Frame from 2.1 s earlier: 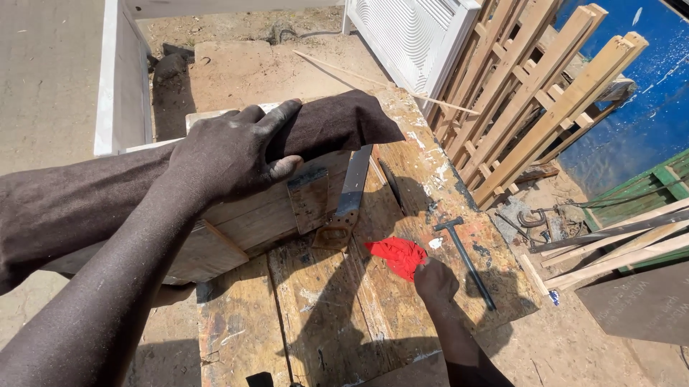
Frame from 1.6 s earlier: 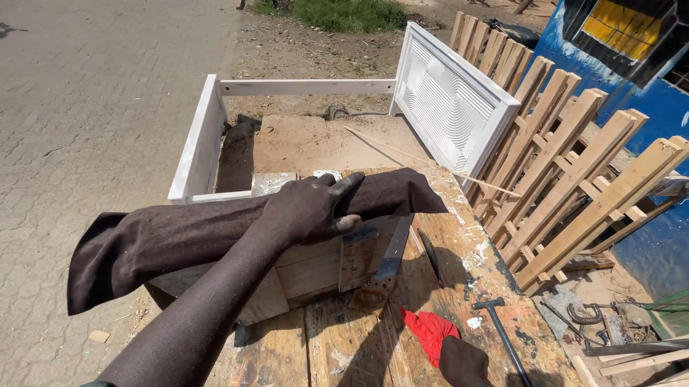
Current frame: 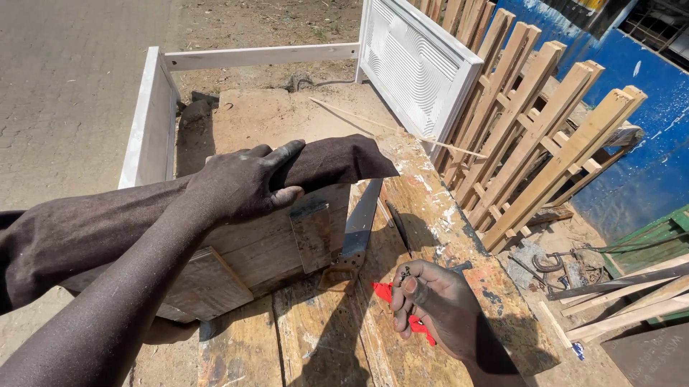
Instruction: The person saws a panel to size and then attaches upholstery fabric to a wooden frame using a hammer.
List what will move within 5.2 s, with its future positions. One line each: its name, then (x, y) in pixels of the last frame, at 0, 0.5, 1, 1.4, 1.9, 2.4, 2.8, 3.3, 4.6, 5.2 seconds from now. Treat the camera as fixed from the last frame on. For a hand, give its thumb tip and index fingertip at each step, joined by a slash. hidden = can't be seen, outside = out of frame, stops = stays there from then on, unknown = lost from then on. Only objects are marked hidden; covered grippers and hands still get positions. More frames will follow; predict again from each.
dark brown upholstery fabric: (172, 210) (195, 185) (171, 231) (227, 366) outside outside outside (283, 381) outside outside
foam-padded wooden panel: (242, 256) (243, 259) (215, 286) hidden hidden hidden hidden hidden hidden hidden
left hand: (296, 188)/(296, 139) (294, 192)/(293, 139) (302, 225)/(299, 157) (338, 353)/(347, 317) outside outside outside (146, 352)/(147, 353) outside (161, 373)/(167, 374)

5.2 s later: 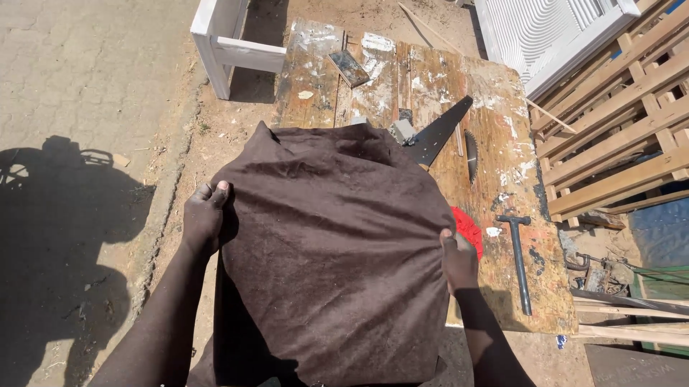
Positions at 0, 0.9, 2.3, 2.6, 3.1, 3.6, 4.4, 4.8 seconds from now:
dark brown upholstery fabric: (334, 258) (335, 238) (347, 244) (335, 275) (345, 264) (345, 258) (355, 278) (384, 239)
left hand: (233, 186)/(236, 190) (235, 251)/(241, 264) (161, 263)/(140, 289) outside/(220, 382) (217, 362)/(222, 373) (222, 372)/(222, 366) (218, 380)/(204, 353) (185, 279)/(154, 237)
right hand: (444, 234)/(446, 237) (435, 248)/(435, 249) (556, 327)/(549, 307) (466, 386)/(455, 368) (461, 361)/(438, 344) (444, 375)/(431, 355) (478, 371)/(450, 344) (550, 250)/(517, 233)

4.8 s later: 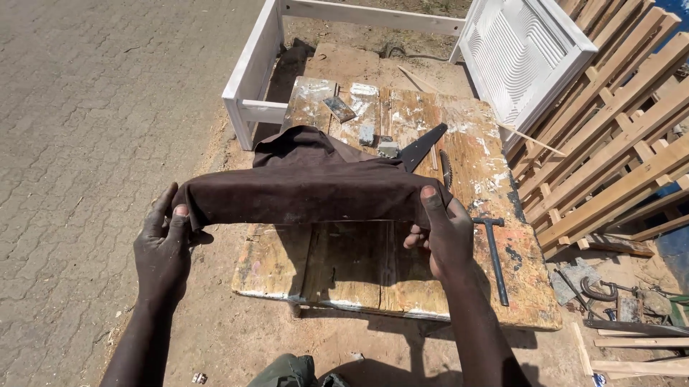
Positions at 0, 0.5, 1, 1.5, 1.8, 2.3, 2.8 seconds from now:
dark brown upholstery fabric: (312, 188) (311, 84) (309, 36) (307, 24) (312, 18) (315, 16) (332, 29)
foam-padded wooden panel: hidden (309, 127) (275, 80) (272, 66) (277, 45) (275, 37) (291, 56)
left hand: (179, 208)/(165, 186) (289, 110)/(290, 53) (284, 43)/(297, 43) (293, 42)/(304, 7) (299, 36)/(310, 15) (287, 39)/(309, 22) (323, 45)/(318, 29)
right hand: (427, 189)/(425, 195) (411, 73)/(414, 106) (337, 56)/(344, 23) (331, 21)/(324, 22) (338, 20)/(323, 20) (326, 23)/(321, 25) (329, 45)/(327, 47)

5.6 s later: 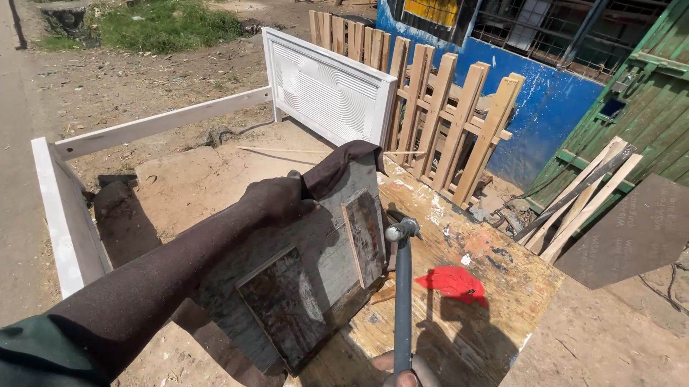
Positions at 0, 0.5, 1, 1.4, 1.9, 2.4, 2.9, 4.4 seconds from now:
dark brown upholstery fabric: (328, 172) (303, 167) (289, 161) (290, 163) (290, 161) (294, 159) (292, 162) (257, 171)
foam-padded wooden panel: (301, 263) (257, 245) (245, 234) (250, 233) (249, 229) (254, 225) (251, 224) (242, 234)
metal hammer: hidden (336, 236) (308, 223) (308, 216) (305, 216) (312, 215) (324, 208) (278, 164)
left hand: (317, 205)/(294, 192) (292, 198)/(291, 159) (280, 193)/(285, 155) (283, 194)/(287, 157) (279, 191)/(286, 155) (284, 189)/(288, 155) (281, 192)/(286, 156) (252, 191)/(254, 166)

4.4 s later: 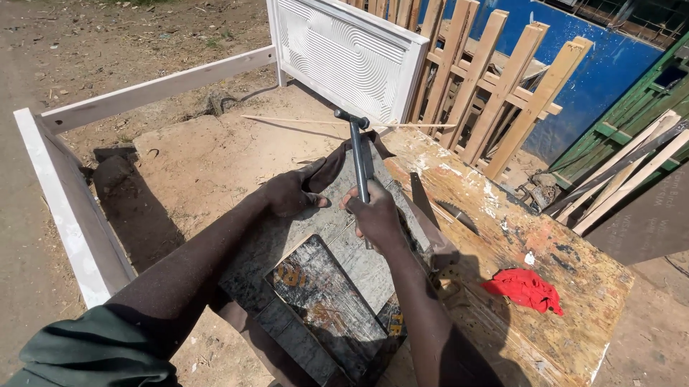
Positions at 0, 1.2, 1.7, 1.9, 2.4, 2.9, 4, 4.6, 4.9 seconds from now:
dark brown upholstery fabric: (325, 172) (283, 181) (279, 198) (267, 188) (274, 190) (273, 192) (278, 199) (273, 192) (273, 198)
foam-padded wooden panel: (328, 263) (315, 227) (324, 257) stops
metal hammer: (358, 167) (288, 219) (282, 182) (282, 179) (289, 174) (285, 171) (272, 175) (287, 209) (287, 202)
left hand: (324, 200)/(318, 164) (263, 197)/(269, 211) (281, 221)/(284, 221) (269, 199)/(270, 196) (263, 196)/(266, 197) (264, 200)/(265, 198) (276, 209)/(278, 208) (271, 204)/(273, 204) (271, 210)/(273, 200)
right hand: (349, 198)/(350, 196) (288, 235)/(301, 233) (273, 197)/(275, 198) (267, 190)/(272, 191) (279, 187)/(276, 198) (267, 183)/(270, 195) (267, 186)/(273, 197) (292, 219)/(294, 244) (287, 211)/(292, 238)

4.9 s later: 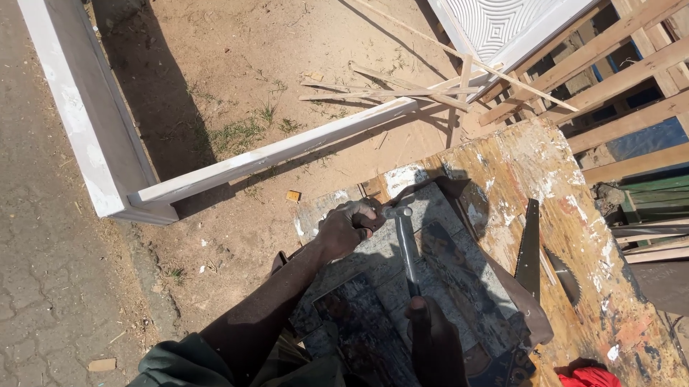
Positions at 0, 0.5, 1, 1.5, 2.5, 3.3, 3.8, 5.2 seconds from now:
dark brown upholstery fabric: (375, 215) (380, 215) (362, 231) (355, 239) (357, 212) (342, 219) (345, 219) (359, 213)
metal hammer: (409, 258) (429, 273) (426, 283) (423, 323) (419, 298) (419, 298) (419, 298) hidden
left hand: (368, 232)/(375, 218) (364, 233)/(371, 218) (330, 265)/(333, 237) (267, 279)/(272, 287) (260, 222)/(270, 227) (276, 235)/(282, 238) (277, 221)/(266, 239) (311, 237)/(276, 234)
right hand: (423, 300)/(406, 319) (427, 322)/(419, 311) (438, 312)/(430, 348) (398, 337)/(396, 332) (311, 223)/(310, 227) (310, 255)/(306, 242) (311, 252)/(311, 247) unknown

